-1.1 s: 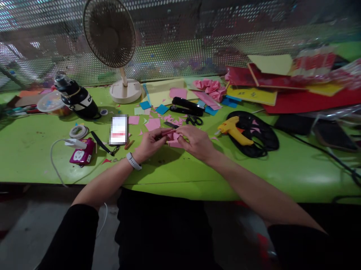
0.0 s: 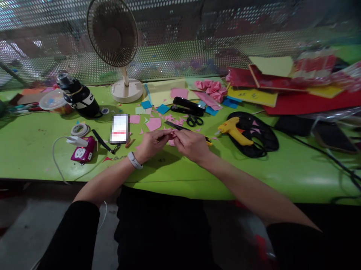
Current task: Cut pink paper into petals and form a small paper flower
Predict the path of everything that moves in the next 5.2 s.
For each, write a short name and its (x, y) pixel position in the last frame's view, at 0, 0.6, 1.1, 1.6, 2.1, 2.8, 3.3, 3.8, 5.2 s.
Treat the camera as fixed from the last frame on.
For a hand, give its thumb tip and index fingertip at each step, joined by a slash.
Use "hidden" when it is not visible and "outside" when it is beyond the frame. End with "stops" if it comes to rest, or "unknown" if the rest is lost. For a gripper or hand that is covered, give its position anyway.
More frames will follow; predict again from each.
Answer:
left hand: (170, 137)/(175, 132) (171, 138)/(176, 128) (172, 133)/(174, 124) (169, 131)/(172, 127) (169, 132)/(173, 128) (170, 131)/(173, 128) (169, 132)/(173, 128) (168, 135)/(174, 127) (168, 131)/(170, 130)
right hand: (175, 136)/(171, 136) (177, 134)/(173, 134) (175, 132)/(175, 136) (176, 134)/(174, 136) (177, 135)/(174, 136) (178, 135)/(173, 136) (177, 135)/(174, 136) (178, 134)/(174, 134) (182, 128)/(179, 127)

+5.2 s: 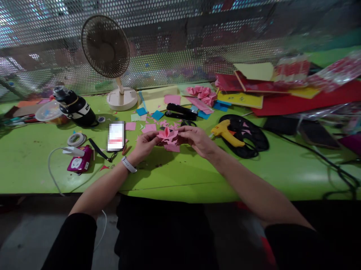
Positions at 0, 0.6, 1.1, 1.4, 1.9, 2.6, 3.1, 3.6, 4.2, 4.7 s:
left hand: (164, 138)/(165, 136) (163, 142)/(168, 137) (163, 142)/(166, 139) (164, 143)/(165, 142) (163, 145)/(166, 142) (164, 145)/(169, 137) (163, 140)/(167, 136) stops
right hand: (176, 134)/(173, 133) (173, 141)/(167, 139) (172, 141)/(170, 142) (171, 143)/(168, 143) (168, 142)/(167, 145) (166, 151)/(159, 134) (166, 139)/(164, 141) (168, 139)/(167, 134) stops

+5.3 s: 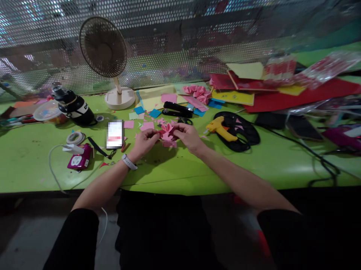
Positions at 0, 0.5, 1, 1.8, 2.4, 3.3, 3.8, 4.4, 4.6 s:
pink folded paper flower: (167, 133) (154, 123) (155, 133) stops
left hand: (162, 135)/(161, 138) (151, 128)/(152, 131) (143, 121)/(140, 126) (172, 154)/(166, 159) (176, 174)/(172, 174) (167, 136)/(166, 142) (172, 144)/(171, 146) (173, 149)/(170, 149) (171, 144)/(169, 145)
right hand: (168, 132)/(169, 131) (178, 122)/(178, 121) (177, 127)/(176, 125) (207, 99)/(210, 99) (131, 148)/(129, 148) (174, 135)/(170, 133) (171, 136)/(172, 137) (169, 141)/(168, 142) (180, 124)/(180, 127)

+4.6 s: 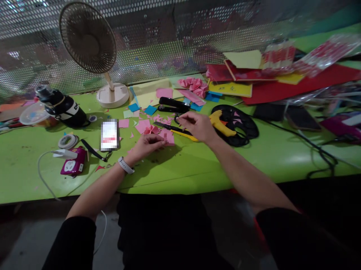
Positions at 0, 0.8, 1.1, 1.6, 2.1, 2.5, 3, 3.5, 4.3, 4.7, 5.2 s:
black scissors: (178, 118) (179, 120) (181, 119) (179, 118) (181, 119) (176, 130) (175, 136) stops
small pink paper piece: (164, 136) (161, 136) (162, 137) (161, 136) (161, 136) (153, 127) (147, 124) stops
left hand: (168, 144)/(166, 145) (165, 140)/(163, 142) (165, 139)/(163, 142) (165, 140)/(163, 142) (164, 139)/(162, 141) (153, 128)/(154, 132) (146, 123)/(147, 125) (146, 123)/(148, 126) (148, 125)/(150, 127) stops
right hand: (176, 122)/(176, 125) (179, 123)/(182, 121) (179, 122)/(183, 118) (180, 124)/(182, 121) (182, 124)/(184, 122) (168, 130)/(175, 129) (173, 142)/(178, 140) stops

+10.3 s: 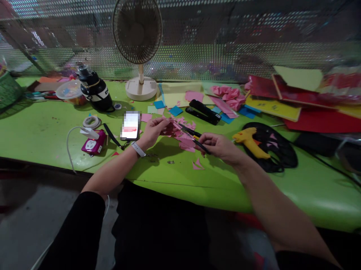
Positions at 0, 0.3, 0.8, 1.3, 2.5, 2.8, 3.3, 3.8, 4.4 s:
left hand: (173, 118)/(173, 124) (172, 118)/(172, 124) (173, 118)/(174, 125) (175, 121)/(177, 126) (176, 123)/(177, 128) (177, 123)/(179, 127) (178, 124)/(178, 129) stops

